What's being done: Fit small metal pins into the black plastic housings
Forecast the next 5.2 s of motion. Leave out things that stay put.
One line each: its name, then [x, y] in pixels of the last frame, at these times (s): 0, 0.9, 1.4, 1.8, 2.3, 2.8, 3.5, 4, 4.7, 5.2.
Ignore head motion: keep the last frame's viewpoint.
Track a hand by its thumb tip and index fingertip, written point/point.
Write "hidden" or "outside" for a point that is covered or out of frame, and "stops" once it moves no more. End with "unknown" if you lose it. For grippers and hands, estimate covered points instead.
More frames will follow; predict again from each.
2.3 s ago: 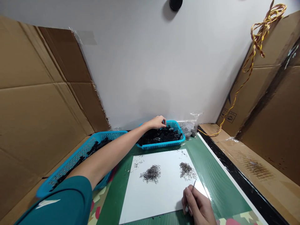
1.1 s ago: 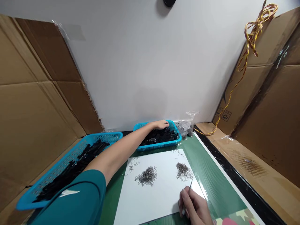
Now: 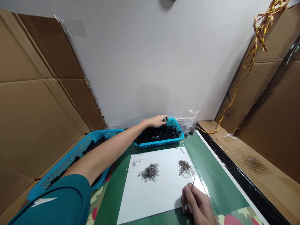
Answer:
black plastic housing: hidden hidden hidden [117, 151] [176, 188] [170, 189] [173, 180] [171, 186] [169, 183] [173, 188]
thin metal rod tool: [192, 186] [194, 186] [188, 188] [202, 189] [200, 187] [196, 184] hidden hidden hidden [199, 183]
left hand: [169, 123]/[169, 121] [107, 149]/[108, 150] [105, 165]/[100, 166] [117, 147]/[115, 145] [174, 192]/[180, 191] [166, 187]/[175, 184] [170, 188]/[176, 191] [172, 194]/[178, 198] [173, 191]/[173, 195] [176, 195]/[180, 184]
right hand: [186, 185]/[183, 206] [189, 190]/[189, 205] [187, 196]/[188, 204] [203, 185]/[204, 189] [196, 186]/[199, 191] [195, 181]/[198, 189] [184, 188]/[187, 191] [175, 195]/[177, 198] [173, 190]/[174, 193] [186, 184]/[190, 190]

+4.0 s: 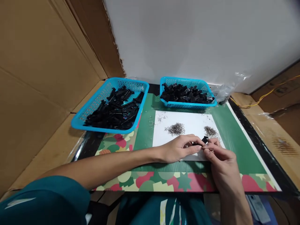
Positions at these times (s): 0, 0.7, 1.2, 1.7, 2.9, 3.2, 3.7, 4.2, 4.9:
black plastic housing: [202, 141] [199, 139] [196, 142] [198, 147] [198, 147] [198, 148] [199, 149] [200, 147] [199, 133]
thin metal rod tool: hidden hidden [226, 144] [220, 144] [215, 147] [230, 148] [222, 143] [222, 143] [215, 144]
left hand: [206, 148]/[206, 151] [206, 146]/[201, 148] [201, 148]/[203, 141] [203, 156]/[206, 149] [203, 157]/[205, 149] [201, 157]/[205, 149] [200, 159]/[204, 151] [201, 155]/[204, 150] [198, 140]/[201, 140]
right hand: [202, 148]/[203, 150] [203, 145]/[200, 146] [211, 142]/[211, 147] [207, 144]/[208, 148] [215, 144]/[209, 146] [223, 141]/[214, 145] [212, 139]/[210, 148] [214, 139]/[210, 147] [208, 146]/[210, 150]

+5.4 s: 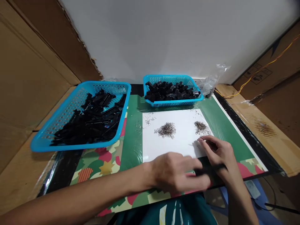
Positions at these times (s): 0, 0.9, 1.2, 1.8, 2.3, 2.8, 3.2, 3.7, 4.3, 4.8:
black plastic housing: [209, 169] [194, 144] [197, 137] [194, 140] [195, 137] stops
left hand: [195, 175]/[203, 182] [189, 159]/[199, 159] [194, 145]/[197, 151] [197, 150]/[189, 151] [195, 142]/[194, 152] [199, 150]/[196, 132] [198, 149]/[201, 141] stops
right hand: [199, 140]/[197, 142] [187, 136]/[188, 139] [199, 146]/[200, 148] [196, 149]/[191, 149] [202, 153]/[197, 153] [202, 152]/[197, 152] [202, 151]/[197, 151] [199, 153]/[194, 152] [200, 152]/[196, 153] [197, 152]/[195, 153]

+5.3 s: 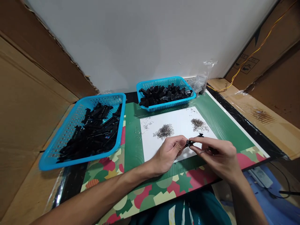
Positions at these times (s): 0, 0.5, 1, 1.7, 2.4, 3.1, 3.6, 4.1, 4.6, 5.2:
black plastic housing: [193, 141] [189, 143] [188, 139] [184, 142] [182, 142] [188, 135] [188, 137] [181, 119] [167, 83] hidden
thin metal rod tool: [203, 148] [206, 139] [208, 131] [199, 131] [190, 130] hidden hidden hidden hidden hidden
left hand: [187, 138]/[188, 150] [195, 148]/[190, 140] [186, 143]/[184, 140] [184, 144]/[184, 143] [184, 144]/[185, 144] [184, 141]/[184, 136] [185, 142]/[187, 138] [175, 120]/[177, 119] [168, 85]/[168, 83] [149, 85]/[148, 87]
right hand: [194, 147]/[190, 142] [197, 145]/[193, 145] [205, 133]/[201, 139] [185, 130]/[189, 141] [184, 131]/[186, 141] [211, 128]/[209, 141] [198, 135]/[194, 138] [200, 135]/[192, 137] [200, 137]/[194, 145] [203, 140]/[197, 146]

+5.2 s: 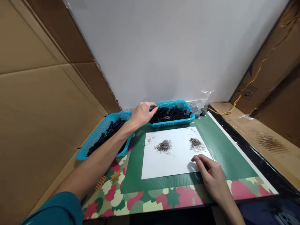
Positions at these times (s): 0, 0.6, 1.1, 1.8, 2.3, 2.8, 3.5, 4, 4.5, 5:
black plastic housing: hidden hidden hidden [171, 162] [174, 164] [173, 164] [172, 162] [177, 155] stops
thin metal rod tool: hidden [188, 157] [179, 154] hidden hidden hidden hidden hidden [185, 179] [182, 178]
left hand: [156, 107]/[156, 108] [124, 133]/[124, 133] [124, 129]/[122, 129] [176, 153]/[175, 154] [175, 161]/[178, 168] [175, 159]/[178, 167] [178, 166]/[179, 161] [173, 155]/[183, 149] [172, 158]/[181, 146] [173, 158]/[182, 148]
right hand: [195, 157]/[192, 164] [186, 158]/[187, 159] [178, 155]/[176, 158] [185, 156]/[184, 156] [180, 161]/[177, 161] [183, 160]/[179, 155] [184, 160]/[185, 162] [184, 161]/[185, 162] [179, 164]/[176, 165] [179, 164]/[175, 166]

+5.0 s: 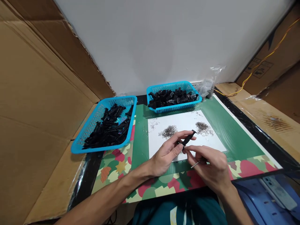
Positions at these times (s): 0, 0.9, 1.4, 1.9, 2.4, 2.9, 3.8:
black plastic housing: [187, 139] [190, 144] [192, 144] [188, 143] [184, 146] [184, 146] [180, 135]
thin metal rod tool: [195, 164] [197, 161] [199, 156] hidden hidden hidden hidden
left hand: [184, 144]/[193, 133] [182, 139]/[196, 140] [185, 148]/[186, 143] [183, 146]/[184, 143] [183, 148]/[185, 147] [184, 148]/[186, 148] [180, 140]/[178, 137]
right hand: [190, 150]/[185, 152] [193, 149]/[186, 150] [195, 147]/[189, 149] [199, 139]/[192, 138] [187, 135]/[189, 146] [186, 136]/[188, 146] [212, 136]/[213, 146]

